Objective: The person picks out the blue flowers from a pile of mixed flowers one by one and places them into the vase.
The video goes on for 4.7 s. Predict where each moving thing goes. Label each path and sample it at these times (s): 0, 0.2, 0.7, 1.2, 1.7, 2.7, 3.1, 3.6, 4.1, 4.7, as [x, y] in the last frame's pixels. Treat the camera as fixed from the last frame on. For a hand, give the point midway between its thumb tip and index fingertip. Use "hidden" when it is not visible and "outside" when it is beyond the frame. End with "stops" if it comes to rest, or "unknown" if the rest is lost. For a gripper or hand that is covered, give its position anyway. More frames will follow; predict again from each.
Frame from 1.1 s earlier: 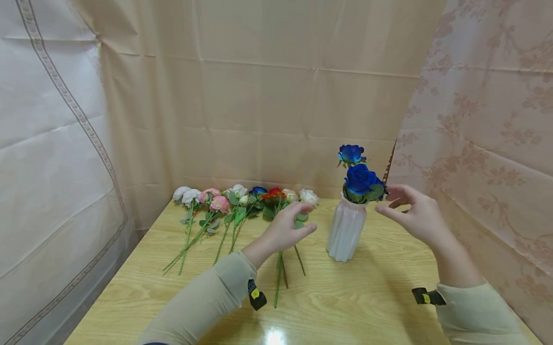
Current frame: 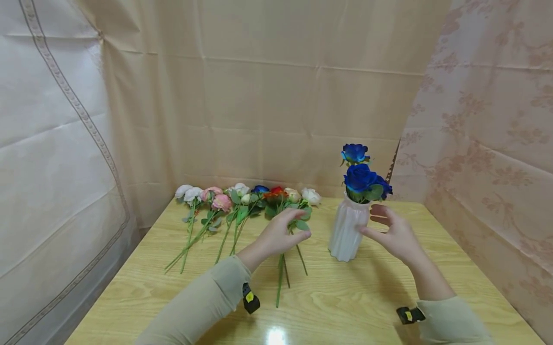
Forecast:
left hand: [310, 222] [306, 221] [293, 219] [275, 211] [263, 199] [256, 183] [253, 185] [252, 191] [253, 202] [251, 212]

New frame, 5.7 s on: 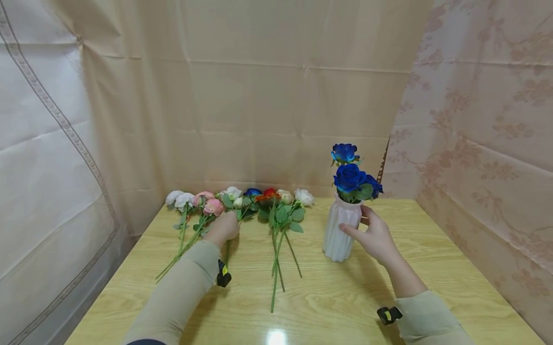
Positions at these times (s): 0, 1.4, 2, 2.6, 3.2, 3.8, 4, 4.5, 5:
blue rose with leafy stem: [252, 194] [250, 193] [255, 180] [266, 166] [275, 153] [281, 150] [280, 151] stops
left hand: [236, 226] [237, 229] [243, 221] [258, 213] [272, 207] [274, 210] [273, 212] [270, 215] [269, 215]

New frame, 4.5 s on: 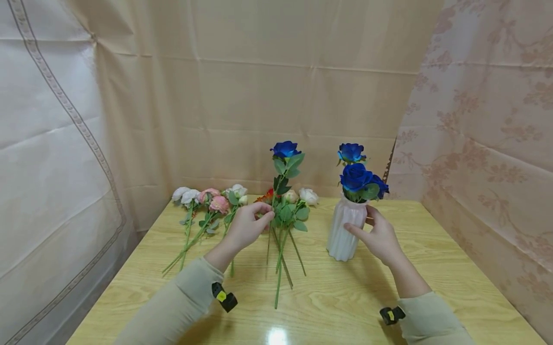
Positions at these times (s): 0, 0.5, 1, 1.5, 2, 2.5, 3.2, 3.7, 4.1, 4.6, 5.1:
blue rose with leafy stem: [285, 150] [284, 152] [284, 151] [284, 151] [284, 153] [287, 154] [293, 155] [299, 159] [302, 160] [307, 159] [306, 157]
left hand: [276, 213] [274, 213] [274, 213] [274, 213] [274, 214] [276, 216] [282, 218] [286, 221] [289, 223] [293, 223] [296, 222]
right hand: [355, 213] [356, 212] [358, 212] [362, 216] [344, 221] [327, 219] [311, 210] [302, 207] [299, 207] stops

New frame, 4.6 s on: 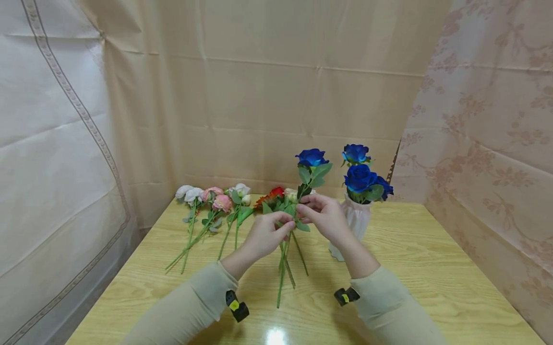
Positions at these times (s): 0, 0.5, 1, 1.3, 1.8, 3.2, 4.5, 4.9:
blue rose with leafy stem: [311, 159] [310, 157] [314, 157] [319, 154] [335, 149] [405, 126] [473, 96] [481, 88]
left hand: [296, 223] [299, 222] [299, 223] [298, 220] [299, 214] [306, 201] [316, 195] [319, 192]
right hand: [299, 204] [300, 205] [301, 202] [306, 200] [320, 198] [371, 179] [413, 152] [420, 144]

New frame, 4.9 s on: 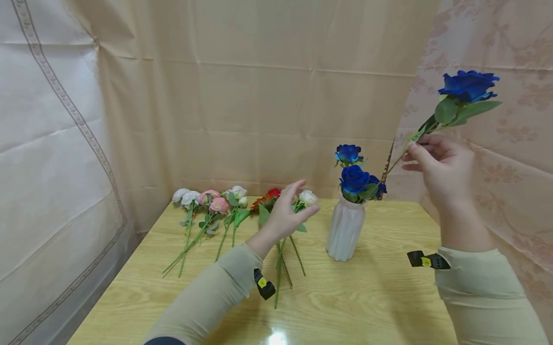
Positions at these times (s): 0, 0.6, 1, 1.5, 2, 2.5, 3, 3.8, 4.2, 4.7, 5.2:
blue rose with leafy stem: [467, 88] [466, 79] [457, 83] [461, 85] [463, 86] [449, 95] [435, 110] [421, 127] [415, 137] [404, 150] [396, 162]
left hand: [314, 192] [319, 188] [322, 188] [322, 192] [323, 194] [322, 197] [319, 201] [311, 207] [305, 209] [299, 213] [293, 216]
right hand: [410, 144] [410, 137] [405, 140] [405, 141] [405, 141] [400, 145] [393, 155] [382, 169] [378, 176] [372, 187] [366, 195]

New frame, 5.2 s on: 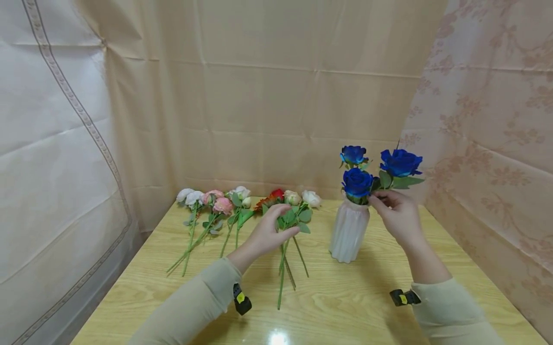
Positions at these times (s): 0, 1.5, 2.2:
blue rose with leafy stem: [401, 164] [405, 177] hidden

